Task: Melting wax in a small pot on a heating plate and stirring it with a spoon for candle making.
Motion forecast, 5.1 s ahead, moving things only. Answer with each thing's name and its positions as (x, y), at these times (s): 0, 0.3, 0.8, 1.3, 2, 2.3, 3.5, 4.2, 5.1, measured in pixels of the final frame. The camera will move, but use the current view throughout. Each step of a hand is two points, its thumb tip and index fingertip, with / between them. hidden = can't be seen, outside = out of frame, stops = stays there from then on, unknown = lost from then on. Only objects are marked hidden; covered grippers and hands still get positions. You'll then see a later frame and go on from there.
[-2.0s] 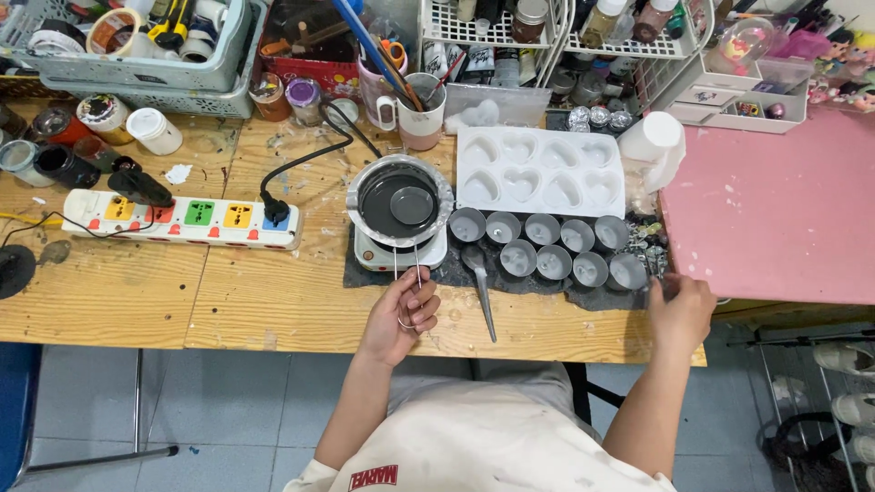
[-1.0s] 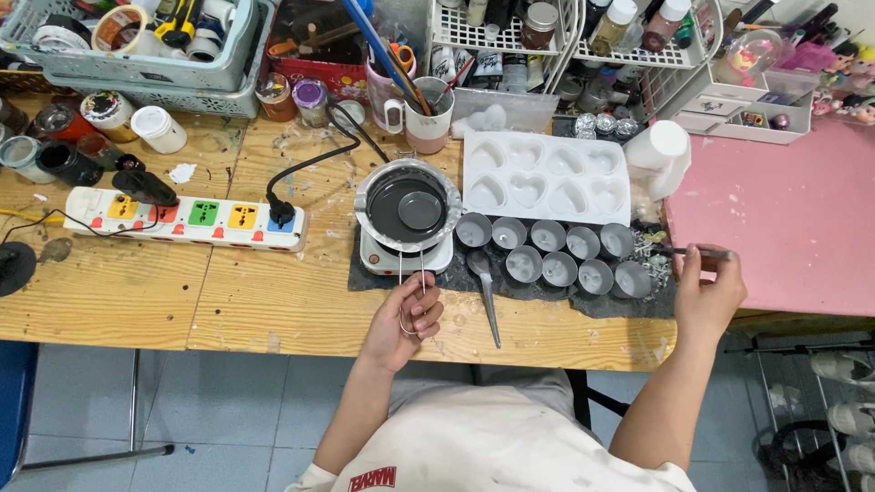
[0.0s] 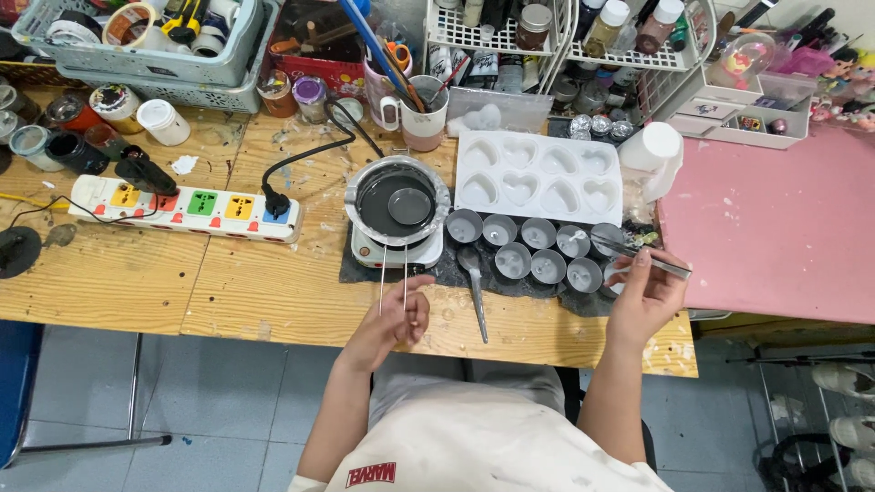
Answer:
metal tweezers: (640, 256) (606, 266) (584, 278) (590, 290) (592, 289) (678, 264) (449, 177) (432, 184) (424, 182)
left hand: (409, 313)/(434, 286) (496, 333)/(498, 306) (529, 262)/(527, 258) (535, 267)/(533, 263) (550, 284)/(549, 278) (537, 289)/(537, 280) (396, 278)/(425, 282) stops
right hand: (644, 253)/(651, 253) (606, 266)/(612, 262) (588, 281)/(597, 275) (597, 272)/(579, 276) (561, 289)/(562, 273) (643, 255)/(659, 244) (438, 181)/(440, 177) (425, 194)/(418, 179) (419, 191)/(412, 177)

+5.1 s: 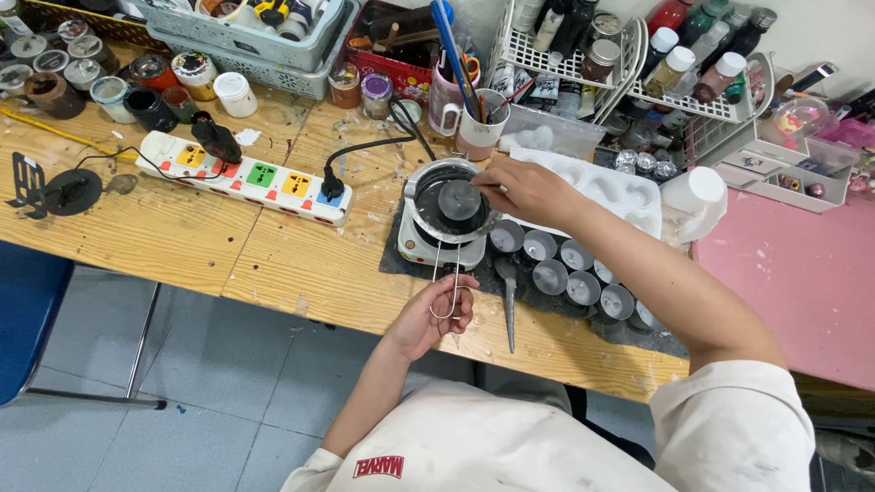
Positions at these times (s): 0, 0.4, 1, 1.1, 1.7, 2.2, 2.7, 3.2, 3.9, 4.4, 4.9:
metal tweezers: (489, 187) (486, 179) (486, 183) (488, 182) (474, 189) (485, 187) (501, 180) (476, 185) (485, 189) (502, 196) (500, 204)
small metal tealight cup: (459, 200) (467, 205) (465, 208) (462, 209) (458, 212) (469, 203) (472, 207) (461, 210) (470, 209) (480, 210) (471, 210)
right hand: (482, 196)/(479, 181) (478, 192)/(477, 177) (479, 196)/(478, 184) (481, 194)/(481, 180) (463, 206)/(469, 195) (473, 198)/(479, 189) (486, 190)/(494, 183) (464, 199)/(473, 190) (476, 199)/(477, 185) (492, 206)/(492, 190) (496, 209)/(498, 193)

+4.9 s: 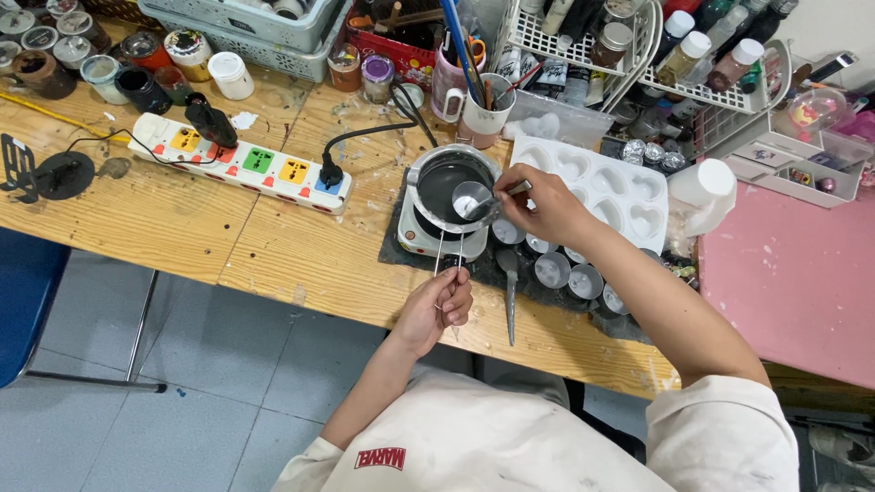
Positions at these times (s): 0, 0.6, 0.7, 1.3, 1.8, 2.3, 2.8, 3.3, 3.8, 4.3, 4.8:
metal tweezers: (503, 195) (497, 158) (486, 155) (495, 144) (510, 162) (492, 176) (485, 186) (515, 177) (514, 180) (517, 172) (503, 180)
small metal tealight cup: (473, 201) (463, 192) (462, 191) (463, 197) (455, 202) (460, 202) (462, 180) (492, 159) (494, 163) (492, 146) (478, 154)
right hand: (500, 201)/(502, 184) (488, 159)/(495, 149) (475, 156)/(478, 147) (481, 153)/(487, 144) (495, 169)/(499, 157) (480, 182)/(485, 163) (501, 206)/(480, 192) (520, 193)/(510, 201) (529, 204)/(510, 208) (522, 186)/(510, 196) (510, 191)/(497, 201)

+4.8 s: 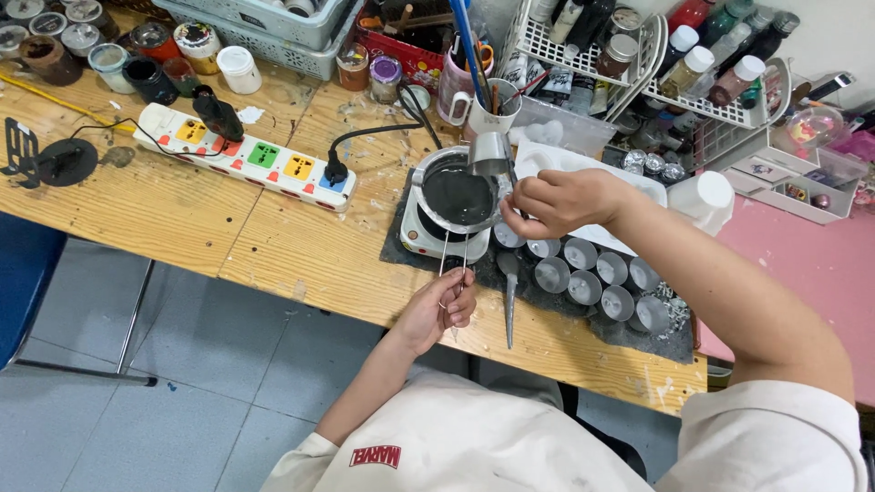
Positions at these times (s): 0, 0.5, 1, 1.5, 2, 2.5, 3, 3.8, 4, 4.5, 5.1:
metal tweezers: (514, 180) (521, 174) (538, 154) (550, 150) (567, 158) (562, 163) (585, 155) (546, 180) (521, 194) (530, 170) (539, 182)
small metal tealight cup: (489, 154) (488, 173) (483, 170) (493, 173) (526, 168) (518, 174) (525, 172) (500, 179) (489, 183) (497, 135) (493, 188)
right hand: (520, 193)/(507, 202) (520, 183)/(522, 172) (534, 146)/(535, 143) (545, 142)/(549, 136) (559, 162)/(564, 148) (557, 161)/(564, 147) (581, 145)/(585, 140) (543, 177)/(549, 169) (524, 205)/(519, 203) (525, 180)/(524, 192) (532, 180)/(534, 174)

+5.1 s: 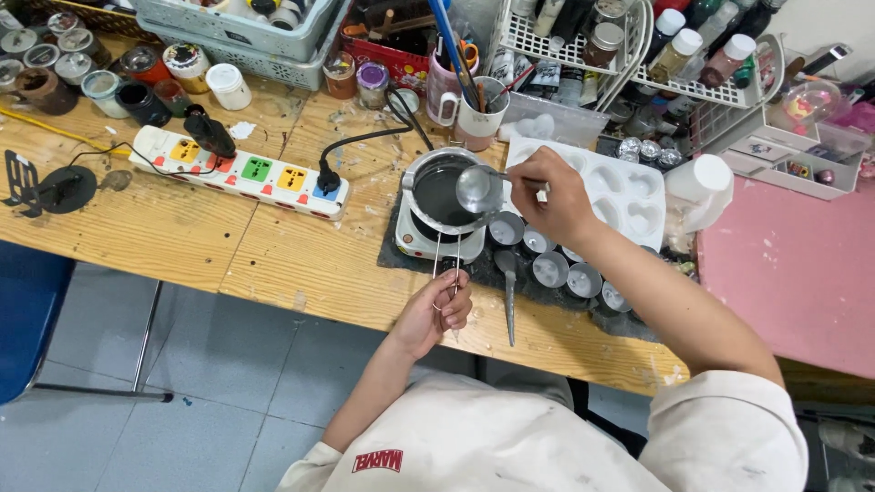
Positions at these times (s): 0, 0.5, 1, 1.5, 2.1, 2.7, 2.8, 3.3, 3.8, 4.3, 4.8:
metal tweezers: (522, 180) (727, 241) (734, 319) (759, 340) (750, 321) (603, 276) (605, 277) (616, 256) (518, 175) (514, 174) (595, 252)
small metal tealight cup: (479, 189) (653, 230) (673, 307) (707, 322) (697, 322) stops
small metal tealight cup: (550, 269) (550, 269) (550, 269) (550, 269) (550, 269) (550, 269) (546, 275) (541, 252) (466, 190) (467, 205) (471, 205)
right hand: (515, 179)/(516, 173) (728, 232)/(746, 229) (739, 313)/(749, 314) (765, 338)/(771, 338) (755, 318)/(763, 320) (589, 271)/(601, 267) (591, 271)/(602, 267) (615, 248)/(634, 245) (511, 170)/(522, 162) (503, 172)/(515, 162) (576, 243)/(583, 237)

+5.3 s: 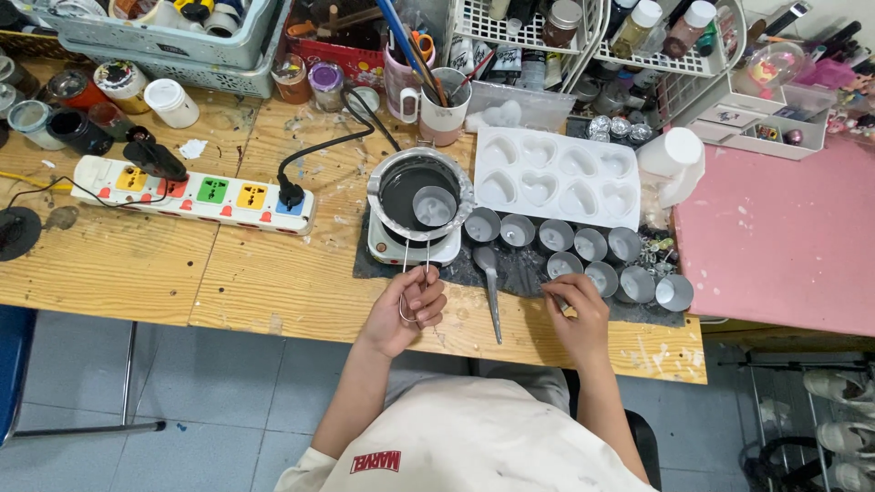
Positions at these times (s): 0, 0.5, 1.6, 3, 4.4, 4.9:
metal tweezers: (558, 298) (525, 278) (528, 285) hidden hidden hidden
gray plastic spoon: (489, 287) (489, 287) (525, 269) (429, 213) (442, 221) (435, 210)
right hand: (547, 292)/(546, 285) (516, 310)/(525, 292) (542, 283)/(543, 273) (472, 208)/(464, 208) (469, 221)/(464, 220) (499, 193)/(485, 198)

